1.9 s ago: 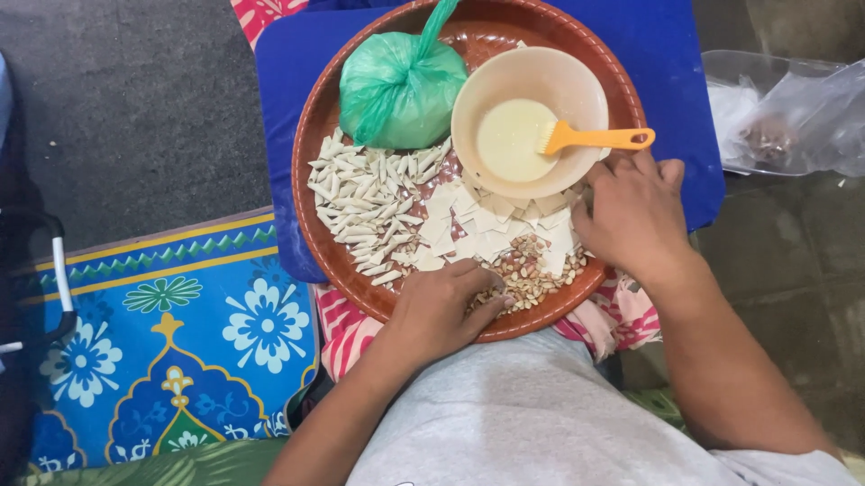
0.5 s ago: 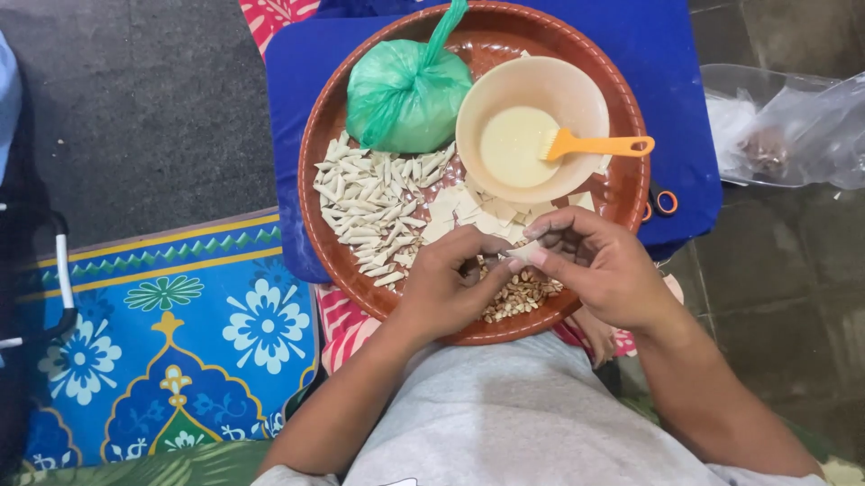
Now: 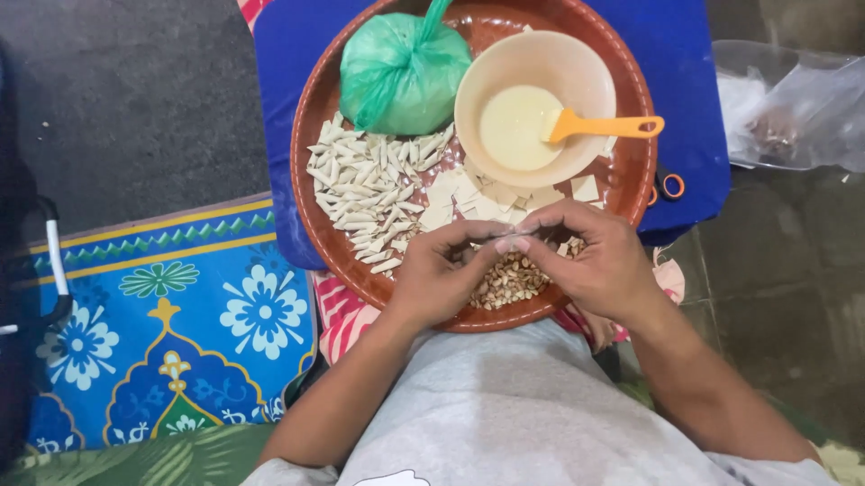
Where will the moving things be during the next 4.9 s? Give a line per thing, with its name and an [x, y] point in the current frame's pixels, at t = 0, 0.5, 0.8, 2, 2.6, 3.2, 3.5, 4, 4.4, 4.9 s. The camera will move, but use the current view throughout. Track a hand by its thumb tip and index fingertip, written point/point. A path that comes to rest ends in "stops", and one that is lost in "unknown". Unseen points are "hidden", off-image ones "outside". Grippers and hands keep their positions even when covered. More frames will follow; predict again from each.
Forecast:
small dough square: [512, 236] [505, 243] [510, 255] [451, 233] [476, 212] [472, 212] [480, 211] [485, 222] [484, 225] [504, 219]
small dough square: hidden hidden hidden [497, 223] [506, 220] [516, 216] [532, 207] [509, 210] hidden hidden
left hand: [505, 246]/[507, 231] [508, 264]/[504, 225] [503, 269]/[494, 233] [462, 236]/[458, 228] [459, 216]/[454, 212] [468, 217]/[462, 211] [470, 215]/[470, 204] [476, 236]/[477, 219] [478, 245]/[473, 208] [489, 230]/[490, 219]
right hand: [519, 240]/[520, 225] [511, 247]/[518, 232] [518, 255]/[524, 243] [507, 227]/[511, 223] [495, 252]/[493, 228] [524, 227]/[528, 215] [545, 215]/[549, 207] [500, 241]/[502, 223] [498, 240]/[497, 213] [520, 217]/[521, 209]

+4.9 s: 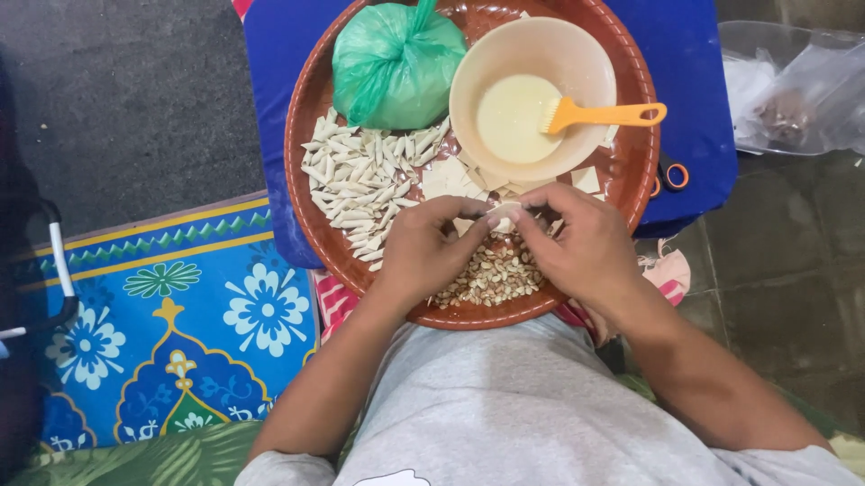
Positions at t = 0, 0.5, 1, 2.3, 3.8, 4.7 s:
small dough square: [501, 215] [500, 220] [445, 186] [490, 220] [492, 230] [489, 230]
left hand: [486, 226]/[487, 215] [479, 220]/[487, 223] [436, 202]/[439, 192] [480, 235]/[481, 212] [489, 253]/[484, 236] [489, 246]/[487, 232]
right hand: [518, 213]/[518, 204] [519, 211]/[515, 205] [506, 275]/[498, 260] [518, 226]/[523, 202] [507, 236]/[499, 237] [502, 240]/[497, 237]

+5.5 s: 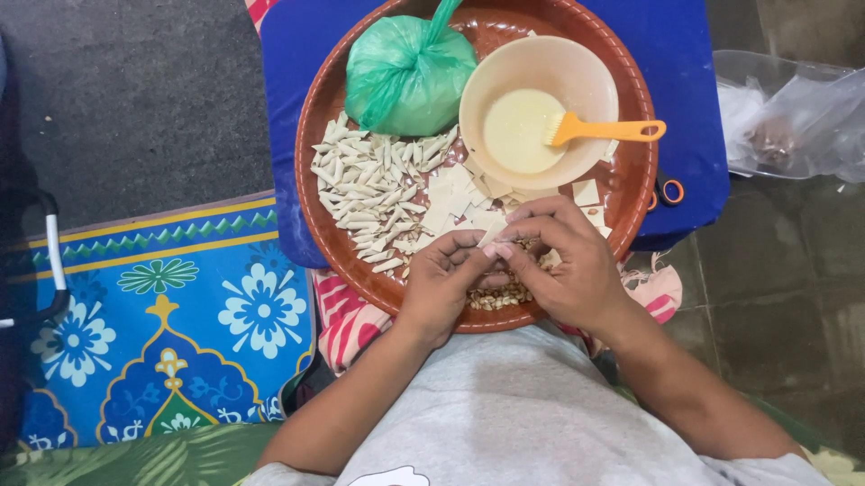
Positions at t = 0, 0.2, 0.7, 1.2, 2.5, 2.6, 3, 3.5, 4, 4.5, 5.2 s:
orange pastry brush: [603, 130] [603, 130] [603, 130] [603, 130] [603, 130] [603, 130] [603, 130] [599, 133] [581, 109] [597, 136] [605, 144]
small dough square: [492, 234] [491, 233] [495, 240] [494, 242] [489, 250] [489, 252] [479, 239] [464, 163] [472, 118] [492, 123] [500, 126]
left hand: [495, 248]/[493, 240] [493, 247]/[493, 239] [492, 245]/[496, 241] [494, 241]/[497, 241] [493, 248]/[493, 248] [490, 246]/[493, 248] [475, 241]/[473, 240] [457, 168]/[458, 165] [458, 124]/[459, 125] [485, 127]/[484, 124] [490, 133]/[487, 132]
right hand: [501, 242]/[500, 236] [501, 241]/[499, 230] [504, 239]/[501, 231] [504, 241]/[500, 230] [495, 248]/[495, 241] [496, 250]/[493, 242] [654, 168]/[707, 137] [599, 137]/[615, 120] [594, 106]/[581, 98] [620, 142]/[605, 132] [632, 157]/[616, 141]

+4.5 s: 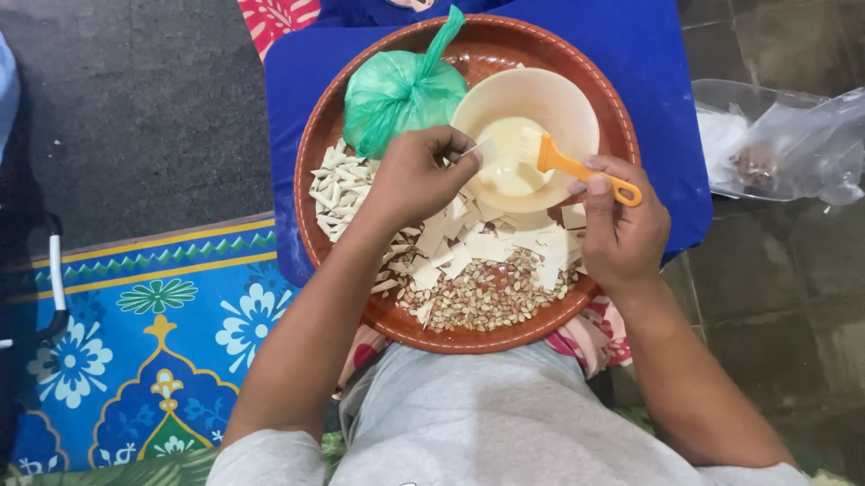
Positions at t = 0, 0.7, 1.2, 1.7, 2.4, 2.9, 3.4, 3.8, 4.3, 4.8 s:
small dough square: [482, 153] [490, 155] [497, 165] stops
left hand: [475, 157]/[475, 154] [481, 162]/[479, 160] [486, 169]/[484, 168] [489, 168]/[487, 168] [486, 165]/[485, 166] [487, 168]/[489, 169] [489, 170]/[491, 171] [484, 166]/[486, 166] [488, 170]/[491, 169] [489, 166]/[492, 165]
right hand: [602, 173]/[588, 163] [614, 187]/[599, 171] [615, 194]/[600, 177] [610, 193]/[594, 178] [600, 184]/[584, 173] [604, 184]/[587, 173] [601, 184]/[585, 172] [623, 183]/[605, 170] [622, 183]/[605, 169] [613, 183]/[598, 174]

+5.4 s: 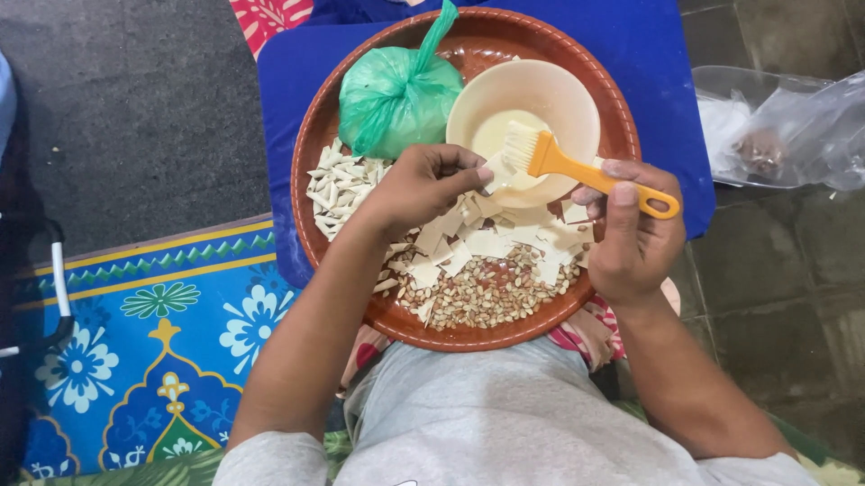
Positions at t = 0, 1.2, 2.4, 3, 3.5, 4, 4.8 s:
small dough square: [497, 171] [509, 208] [508, 213] [503, 221] stops
left hand: [485, 175]/[488, 177] [504, 217]/[505, 218] [502, 221]/[505, 220] [496, 216]/[499, 224] [498, 226]/[499, 222] [504, 240]/[499, 216] [505, 241]/[504, 222]
right hand: [629, 183]/[610, 168] [518, 239]/[511, 210] [512, 229]/[516, 223] [510, 237]/[512, 232] [514, 233]/[515, 228] [519, 230]/[512, 227] [514, 235]/[508, 227]

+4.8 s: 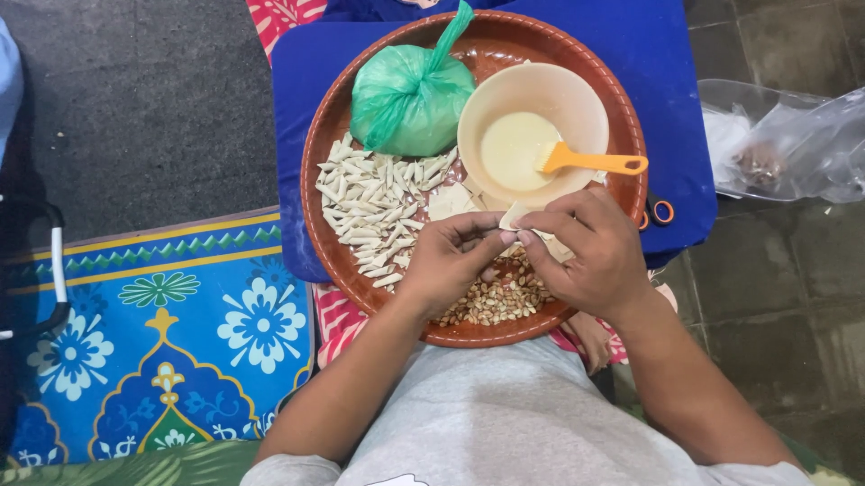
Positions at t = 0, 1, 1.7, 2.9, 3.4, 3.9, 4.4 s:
left hand: [513, 237]/[511, 219] [519, 240]/[516, 221] [517, 239]/[518, 219] [511, 224]/[515, 217] [501, 223]/[506, 223] [507, 229]/[508, 225] [504, 230]/[505, 223]

